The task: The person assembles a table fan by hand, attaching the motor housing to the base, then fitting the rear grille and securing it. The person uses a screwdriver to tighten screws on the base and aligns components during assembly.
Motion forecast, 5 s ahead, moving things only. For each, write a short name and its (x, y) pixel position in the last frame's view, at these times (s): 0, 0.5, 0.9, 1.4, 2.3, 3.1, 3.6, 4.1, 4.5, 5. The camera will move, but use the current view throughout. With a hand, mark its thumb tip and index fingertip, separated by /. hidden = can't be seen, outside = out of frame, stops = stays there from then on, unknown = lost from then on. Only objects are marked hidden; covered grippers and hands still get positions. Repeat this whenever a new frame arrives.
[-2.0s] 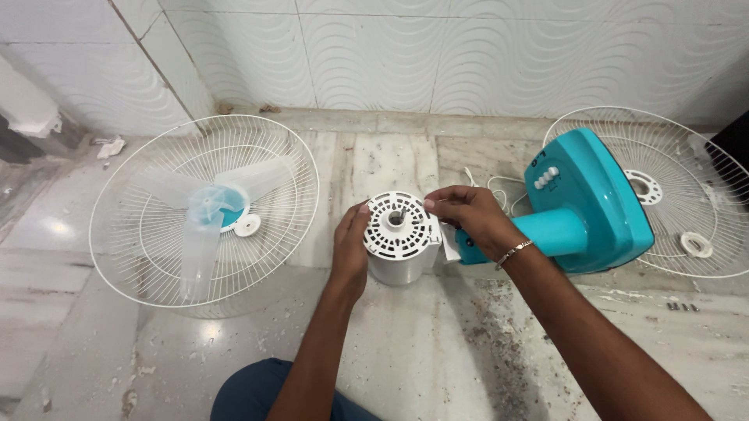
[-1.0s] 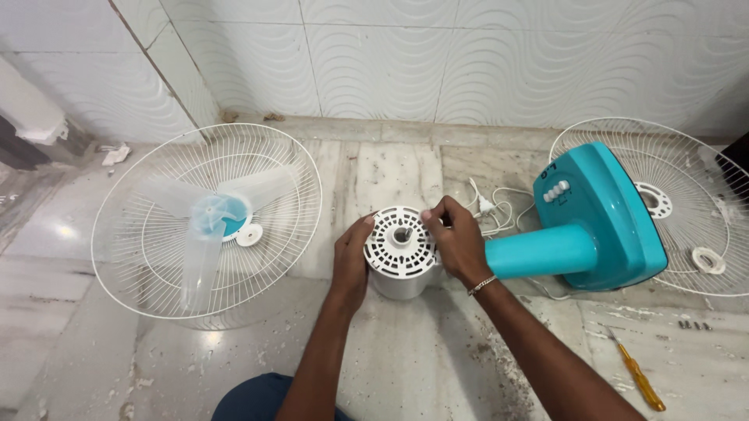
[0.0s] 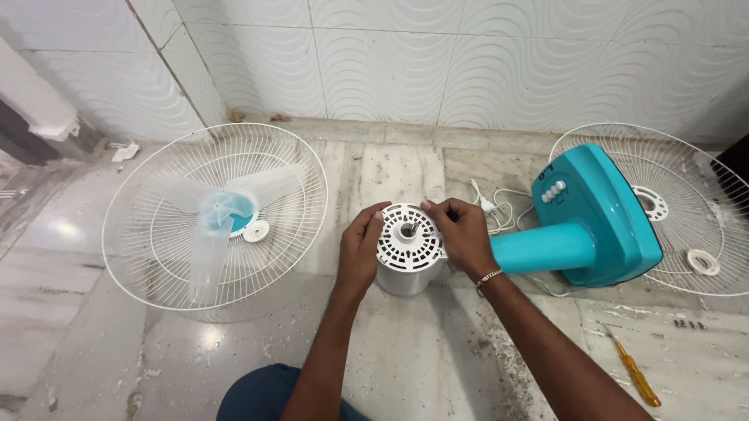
left hand: (378, 214)/(390, 208) (370, 211)/(385, 214) (375, 211)/(379, 204) (378, 215)/(366, 203) (381, 229)/(386, 217) (426, 245)/(400, 206) (450, 266)/(416, 215) (453, 274)/(414, 218) stops
right hand: (424, 205)/(429, 223) (430, 203)/(434, 216) (427, 201)/(437, 219) (425, 202)/(431, 220) (435, 202)/(431, 205) (507, 261)/(507, 229) (451, 270)/(446, 229) (450, 268)/(444, 237) (452, 265)/(444, 236) (460, 267)/(445, 235)

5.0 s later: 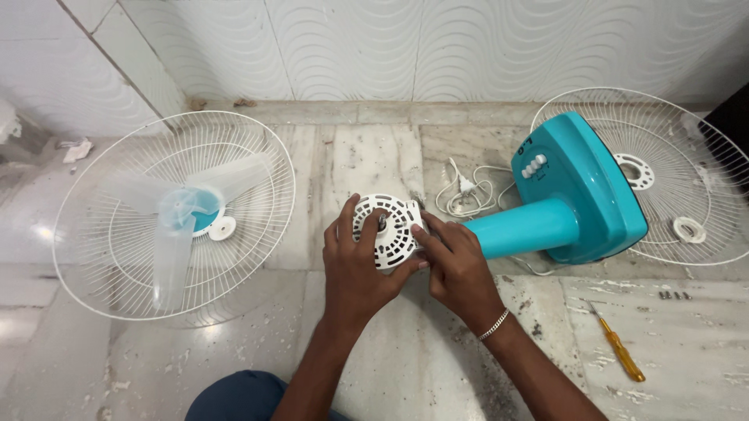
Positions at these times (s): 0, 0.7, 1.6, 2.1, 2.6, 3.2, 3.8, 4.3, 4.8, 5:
right hand: (435, 255)/(416, 223) (438, 247)/(426, 217) (412, 238)/(416, 235) (414, 232)/(412, 225) (412, 208)/(405, 206) (412, 211)/(398, 205) (411, 209)/(403, 211) (419, 210)/(411, 204) stops

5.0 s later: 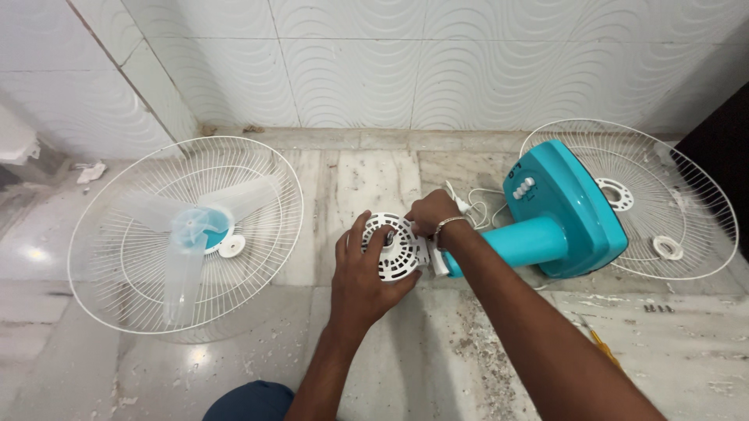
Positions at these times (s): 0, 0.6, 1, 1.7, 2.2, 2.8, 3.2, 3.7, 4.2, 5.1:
left hand: (415, 274)/(387, 228) (420, 267)/(378, 218) (419, 288)/(364, 212) (378, 266)/(351, 222) (358, 248)/(354, 225) (359, 253)/(360, 229) (345, 243)/(353, 230) (358, 230)/(365, 226) (360, 232)/(364, 229) (339, 223)/(366, 234)
right hand: (418, 228)/(409, 219) (436, 240)/(437, 220) (537, 286)/(537, 253) (576, 263)/(615, 220) (475, 286)/(482, 242) (369, 268)/(414, 210) (377, 271)/(414, 213) (375, 272)/(413, 215) (376, 270)/(413, 215) (494, 309)/(497, 273)

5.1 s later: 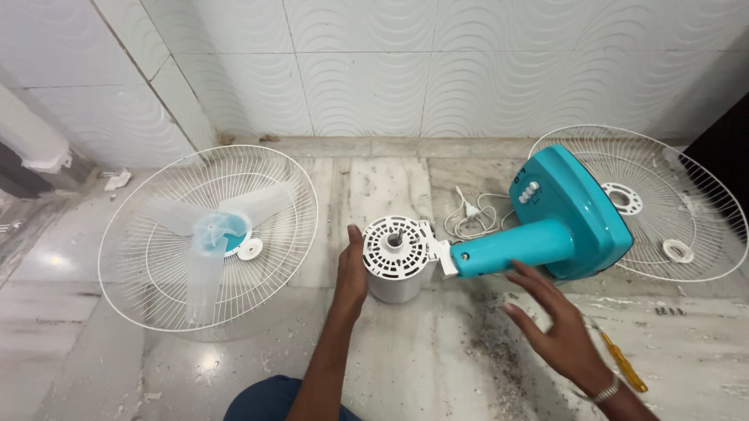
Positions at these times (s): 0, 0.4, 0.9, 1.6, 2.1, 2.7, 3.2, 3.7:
teal table fan body with motor: (510, 248) (510, 248) (515, 245) (515, 250) (517, 250) (528, 251) (523, 250) (511, 251)
left hand: (352, 228)/(378, 239) (366, 246)/(374, 234) (414, 288)/(372, 236) (423, 292)/(377, 236) (423, 290)/(377, 235) (419, 291)/(367, 224) (425, 290)/(364, 231) (431, 287)/(373, 235)
right hand: (505, 312)/(507, 276) (563, 282)/(571, 250) (604, 239)/(617, 223) (598, 251)/(619, 243) (595, 265)/(621, 240) (746, 262)/(728, 259) (639, 246)/(652, 223) (554, 193)/(589, 169)

